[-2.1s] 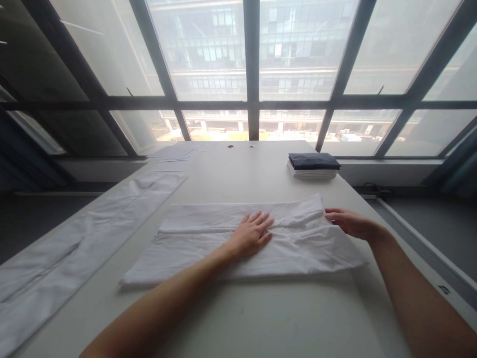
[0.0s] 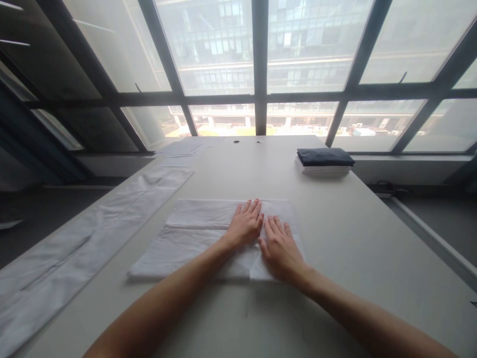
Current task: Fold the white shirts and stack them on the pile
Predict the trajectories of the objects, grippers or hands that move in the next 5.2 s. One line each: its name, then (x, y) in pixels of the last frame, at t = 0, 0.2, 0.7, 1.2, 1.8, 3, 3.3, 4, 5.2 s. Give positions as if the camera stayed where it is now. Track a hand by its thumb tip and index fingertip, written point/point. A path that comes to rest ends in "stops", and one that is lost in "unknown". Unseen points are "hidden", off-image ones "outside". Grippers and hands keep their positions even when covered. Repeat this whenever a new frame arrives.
left hand: (262, 218)/(263, 206) (261, 217)/(262, 206) (266, 218)/(261, 204) (279, 239)/(280, 215) (268, 231)/(273, 213) (270, 225)/(268, 209) (270, 225)/(268, 210) (267, 217)/(268, 206) (253, 216)/(262, 205)
right hand: (264, 237)/(266, 218) (261, 239)/(264, 219) (281, 212)/(285, 203) (285, 211)/(281, 201) (261, 240)/(257, 218) (312, 195)/(295, 192) (318, 195)/(300, 191) (312, 199)/(301, 195) (277, 216)/(276, 202)

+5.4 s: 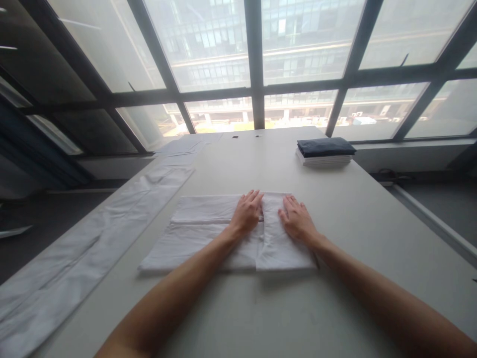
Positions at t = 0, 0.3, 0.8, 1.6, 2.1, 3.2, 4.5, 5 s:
white shirt: (231, 233) (232, 232) (230, 233) (231, 233) (232, 233) (238, 237) (261, 234) (262, 233)
left hand: (258, 205)/(266, 194) (277, 219)/(278, 203) (274, 220)/(278, 205) (275, 218)/(277, 204) (268, 211)/(271, 197) (170, 221)/(165, 229) (251, 216)/(243, 222) (249, 212)/(250, 199)
right hand: (281, 209)/(282, 196) (282, 209)/(283, 199) (270, 226)/(268, 203) (287, 204)/(289, 183) (280, 212)/(281, 199) stops

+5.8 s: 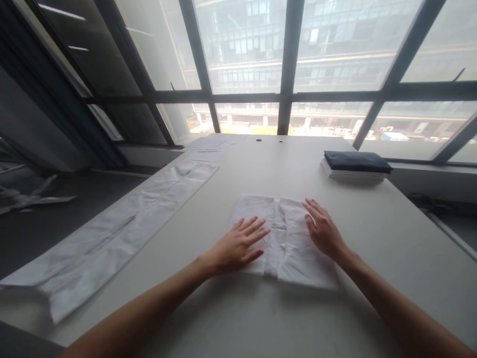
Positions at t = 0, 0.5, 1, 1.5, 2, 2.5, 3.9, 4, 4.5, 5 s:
white shirt: (282, 240) (274, 243) (270, 243) (273, 237) (274, 235) (282, 233) (281, 233) (277, 233) (282, 233) (282, 231)
left hand: (264, 253)/(272, 232) (265, 269)/(273, 242) (265, 269)/(274, 241) (266, 267)/(276, 241) (265, 269)/(274, 236) (278, 255)/(274, 225) unknown
right hand: (306, 216)/(301, 204) (243, 196)/(235, 197) (257, 180)/(246, 183) (252, 200)/(251, 194) (289, 235)/(285, 219) (293, 250)/(287, 225) (286, 271)/(272, 259) (308, 242)/(298, 229) (326, 226)/(324, 216) (319, 220)/(312, 216)

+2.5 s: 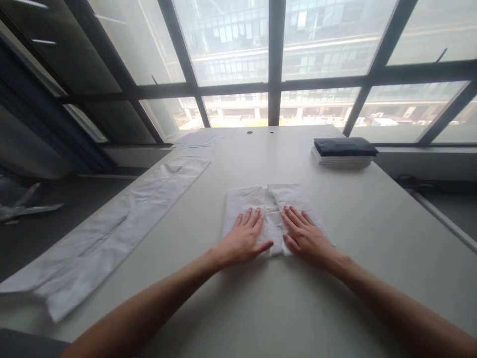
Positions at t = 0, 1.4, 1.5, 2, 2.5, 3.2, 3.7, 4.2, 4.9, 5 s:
white shirt: (274, 220) (272, 219) (271, 221) (275, 220) (275, 219) (265, 217) (240, 224) (243, 222) (246, 224) (247, 226)
right hand: (286, 235)/(279, 213) (278, 254)/(264, 244) (297, 225)/(288, 214) (315, 210)/(314, 201) (308, 205)/(302, 201) (282, 190)/(279, 181) (233, 198)/(230, 199) (265, 260)/(248, 227) (278, 248)/(251, 237) (283, 246)/(256, 238)

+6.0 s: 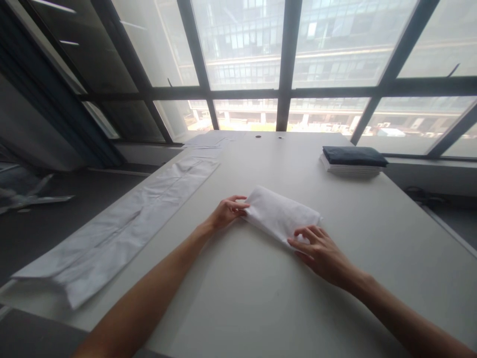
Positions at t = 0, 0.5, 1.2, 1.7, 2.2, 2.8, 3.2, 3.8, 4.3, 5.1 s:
white shirt: (282, 218) (279, 215) (282, 218) (283, 218) (284, 218) (282, 215) (290, 218) (306, 227) stops
left hand: (249, 212)/(250, 206) (281, 208)/(289, 198) (271, 205)/(269, 192) (271, 206)/(271, 194) (273, 205)/(274, 193) (271, 204)/(269, 191) (257, 197)/(260, 193) (264, 219)/(266, 212) (261, 214)/(265, 213) (276, 212)/(277, 203)
right hand: (302, 250)/(287, 243) (282, 211)/(283, 199) (320, 204)/(313, 195) (320, 209)/(309, 209) (325, 204)/(315, 203) (295, 219)/(305, 203) (306, 218)/(307, 199) (324, 221)/(316, 202) stops

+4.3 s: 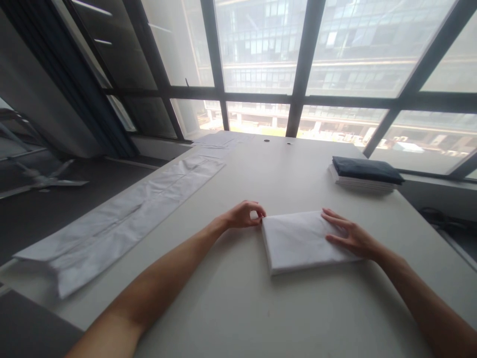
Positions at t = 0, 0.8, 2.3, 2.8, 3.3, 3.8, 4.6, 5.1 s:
white shirt: (307, 239) (305, 239) (290, 225) (292, 230) (296, 222) (335, 178) (374, 149) (363, 162)
left hand: (261, 221)/(265, 221) (277, 221)/(279, 211) (292, 230)/(289, 208) (293, 234)/(296, 215) (267, 195)/(266, 187) (296, 189)/(306, 195) (354, 147)/(347, 143) (342, 156)/(337, 149)
right hand: (327, 236)/(320, 215) (325, 234)/(319, 214) (334, 219)/(328, 217) (325, 226)/(322, 227) (329, 218)/(324, 210) (374, 157)/(367, 147) (405, 147)/(404, 146) (389, 158)/(394, 156)

